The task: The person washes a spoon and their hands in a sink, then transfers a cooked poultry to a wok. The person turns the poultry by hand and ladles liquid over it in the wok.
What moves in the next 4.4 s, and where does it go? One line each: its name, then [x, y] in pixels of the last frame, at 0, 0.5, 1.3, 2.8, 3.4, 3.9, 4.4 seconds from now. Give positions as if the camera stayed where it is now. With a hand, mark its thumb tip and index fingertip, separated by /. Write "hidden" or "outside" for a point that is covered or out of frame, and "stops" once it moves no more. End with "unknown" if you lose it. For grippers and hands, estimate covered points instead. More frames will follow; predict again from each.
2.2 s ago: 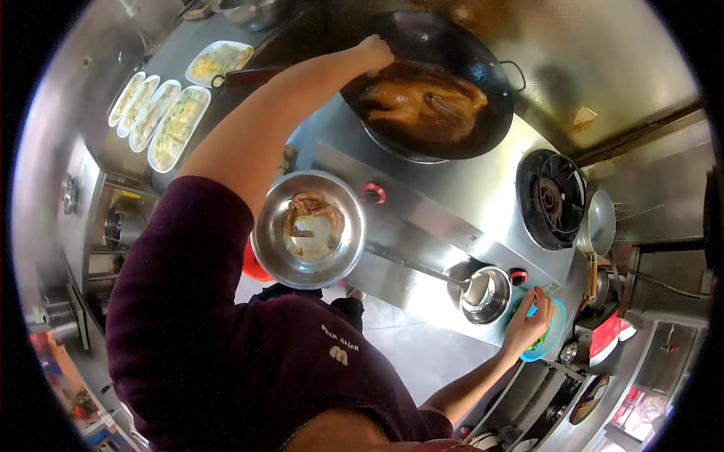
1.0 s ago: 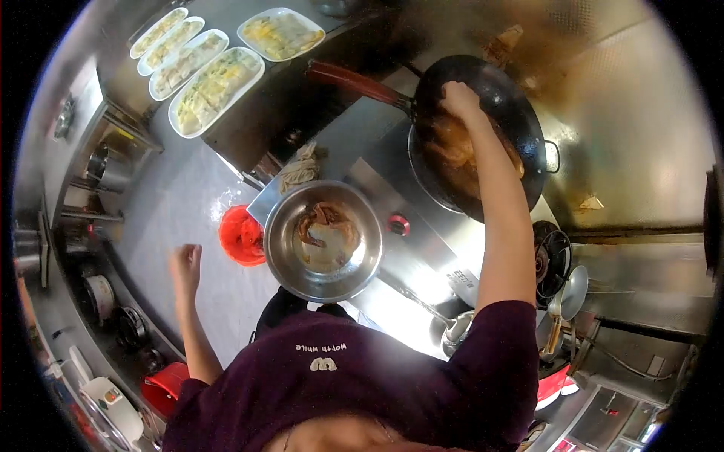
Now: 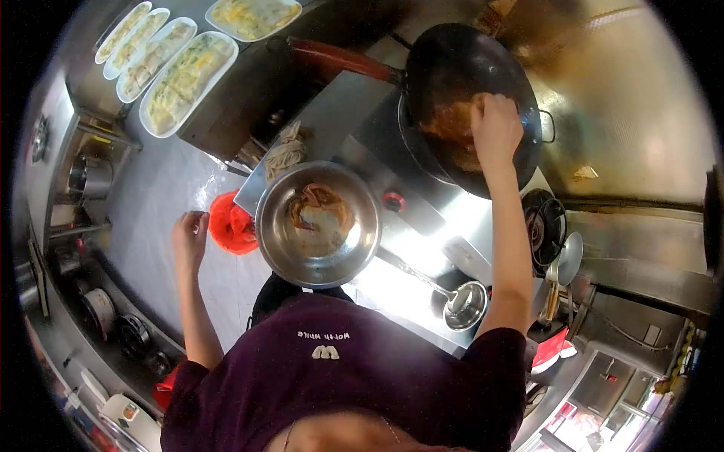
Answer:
whole braised poultry: [458, 127] [482, 133] [493, 141] [517, 167] [497, 144] [495, 138] [503, 161]
left hand: [205, 215]/[203, 217] [235, 213]/[231, 212] [439, 128]/[438, 112] [482, 190]/[477, 172] [444, 125]/[452, 119] [430, 96]/[423, 89] [449, 149]/[442, 129]
right hand: [478, 105]/[484, 101] [521, 209]/[528, 206] [535, 315]/[541, 313] [526, 324]/[530, 322] [524, 327]/[528, 325] [532, 303]/[536, 300] [528, 322]/[531, 321]

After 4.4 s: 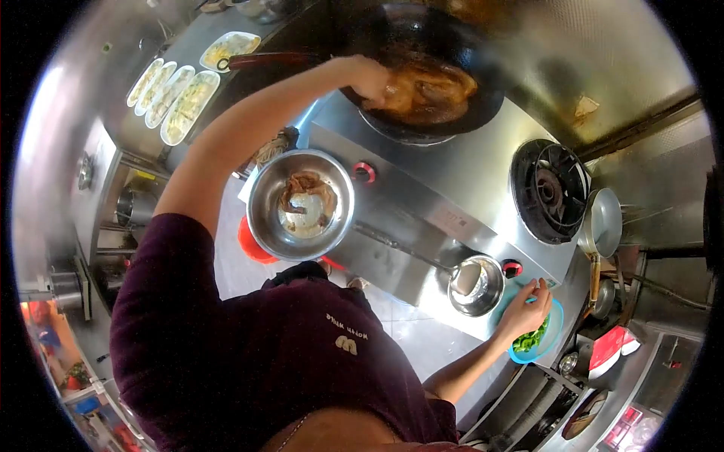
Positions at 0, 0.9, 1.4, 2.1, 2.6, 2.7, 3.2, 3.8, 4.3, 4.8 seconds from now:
whole braised poultry: [428, 88] [420, 80] [425, 71] [414, 84] [420, 84] [418, 80] [420, 76] [425, 73] [416, 62] [423, 73]
left hand: [375, 98]/[368, 85] [360, 67]/[360, 61] [355, 43]/[356, 37] [359, 63]/[357, 56] [359, 66]/[361, 59] [366, 48]/[369, 43] [357, 65]/[356, 55] [385, 26]/[384, 21] [359, 10]/[355, 8] [186, 187]/[184, 188]
right hand: [536, 282]/[542, 281] [529, 274]/[535, 273] [528, 278]/[534, 276] [521, 279]/[527, 277] [517, 287]/[524, 285] [517, 290]/[524, 288] [524, 282]/[530, 281] [524, 282]/[529, 281] [535, 172]/[536, 168] [420, 31]/[432, 30]

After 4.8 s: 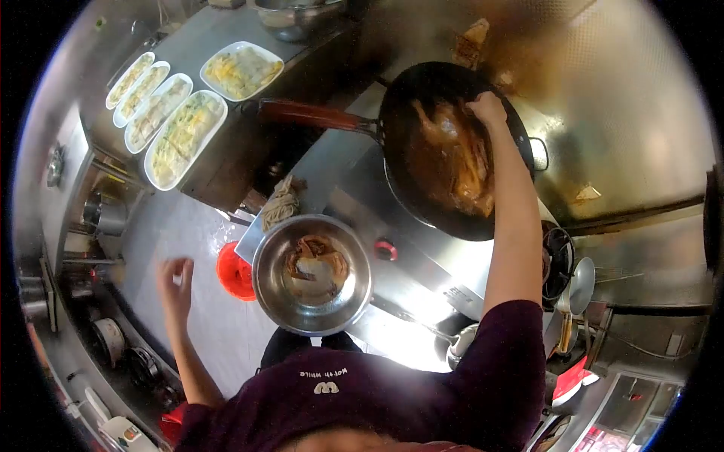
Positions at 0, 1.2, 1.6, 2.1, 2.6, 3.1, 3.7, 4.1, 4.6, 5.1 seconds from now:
dark bent poultry piece: [296, 269] [296, 269] [296, 269] [299, 270] [358, 263] [441, 213] hidden hidden hidden hidden
brown poultry piece: [313, 247] [313, 247] [313, 247] [313, 247] [313, 247] [313, 247] [318, 248] [310, 250] [414, 191] [429, 172]
left hand: [190, 263]/[187, 263] [254, 243]/[251, 239] [270, 280]/[267, 273] [307, 282]/[309, 271] [367, 260]/[367, 249] [426, 224]/[428, 211] [314, 262]/[319, 241] [313, 266]/[304, 252] [440, 208]/[417, 204] [388, 233]/[379, 220]
right hand: [469, 105]/[479, 105] [560, 309]/[553, 300] [476, 325]/[467, 319] [434, 344]/[430, 338] [453, 371]/[451, 365] [460, 369]/[457, 364] [450, 363]/[447, 358] [451, 364]/[448, 359] [455, 361]/[451, 356] [460, 371]/[457, 367]

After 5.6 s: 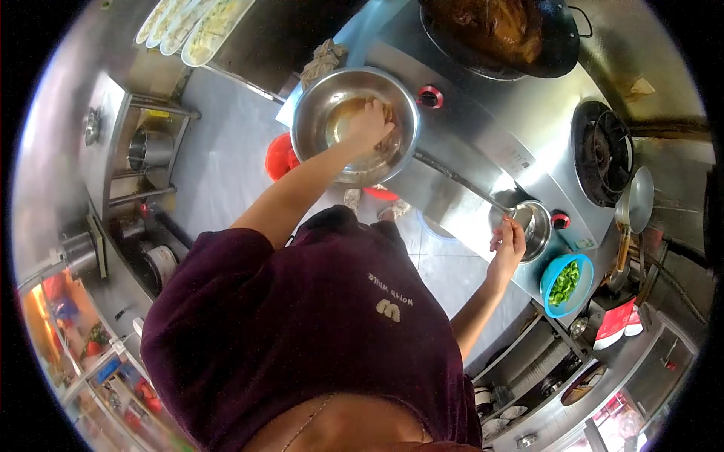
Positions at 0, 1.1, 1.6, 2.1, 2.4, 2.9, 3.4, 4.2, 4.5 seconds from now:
whole braised poultry: [509, 23] [509, 23] [509, 23] [509, 23] [509, 23] [509, 23] [509, 23] [502, 14] [497, 8]
pale brown poultry piece: [386, 122] outside [445, 1] stops
left hand: [391, 126]/[378, 105] outside [375, 17]/[375, 15] [220, 206]/[221, 204] [199, 233]/[201, 230] [192, 213]/[196, 211] [220, 164]/[224, 161] [227, 139]/[229, 138] [225, 132]/[228, 132]
right hand: [509, 224]/[505, 219] [523, 235]/[518, 231] [524, 226]/[520, 223] [440, 126]/[442, 122] [377, 124]/[379, 114] [394, 149]/[402, 145] [496, 162]/[499, 159] [532, 31]/[542, 41] [521, 20]/[538, 28]

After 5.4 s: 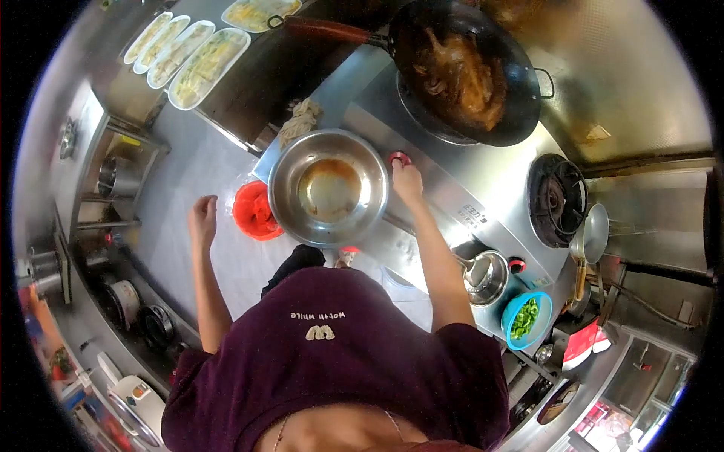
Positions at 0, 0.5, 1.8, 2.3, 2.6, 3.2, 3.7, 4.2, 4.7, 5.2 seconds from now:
left hand: [212, 200]/[213, 200] [185, 242]/[187, 240] [79, 126]/[82, 126] [136, 41]/[137, 38] [154, 20]/[156, 13] [150, 23]/[158, 21] [175, 31]/[179, 33] [161, 33]/[163, 36] [157, 13]/[160, 13] [156, 55]/[158, 56]
right hand: [396, 161]/[399, 174] [372, 181]/[378, 177] [99, 113]/[103, 107] [129, 27]/[134, 25] [146, 24]/[150, 23] [159, 21]/[160, 27] [155, 25]/[160, 27] [158, 27]/[156, 34] [154, 24]/[155, 25] [134, 52]/[136, 50]

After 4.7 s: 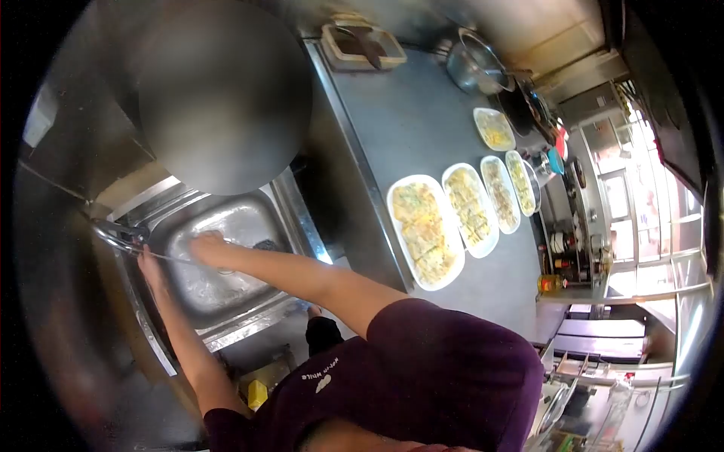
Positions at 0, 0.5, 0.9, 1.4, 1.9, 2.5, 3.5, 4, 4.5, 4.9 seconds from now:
small steel ladle: hidden hidden hidden hidden [594, 440] [593, 442] [610, 422] [630, 409] hidden hidden
left hand: [144, 246]/[139, 242] [248, 289]/[240, 288] [345, 322]/[335, 322] [448, 293]/[446, 295] [503, 317]/[501, 316] [501, 332]/[498, 333] [497, 329]/[494, 330] [495, 316]/[493, 317] [521, 280]/[519, 281] [515, 299]/[514, 300]
right hand: [200, 257]/[198, 257] [259, 321]/[257, 314] [468, 341]/[465, 339] [449, 408]/[448, 408] [517, 438]/[514, 440] [597, 436]/[596, 440] [617, 425]/[616, 424] [626, 410]/[624, 411] [635, 402]/[634, 405] [647, 385]/[647, 387]

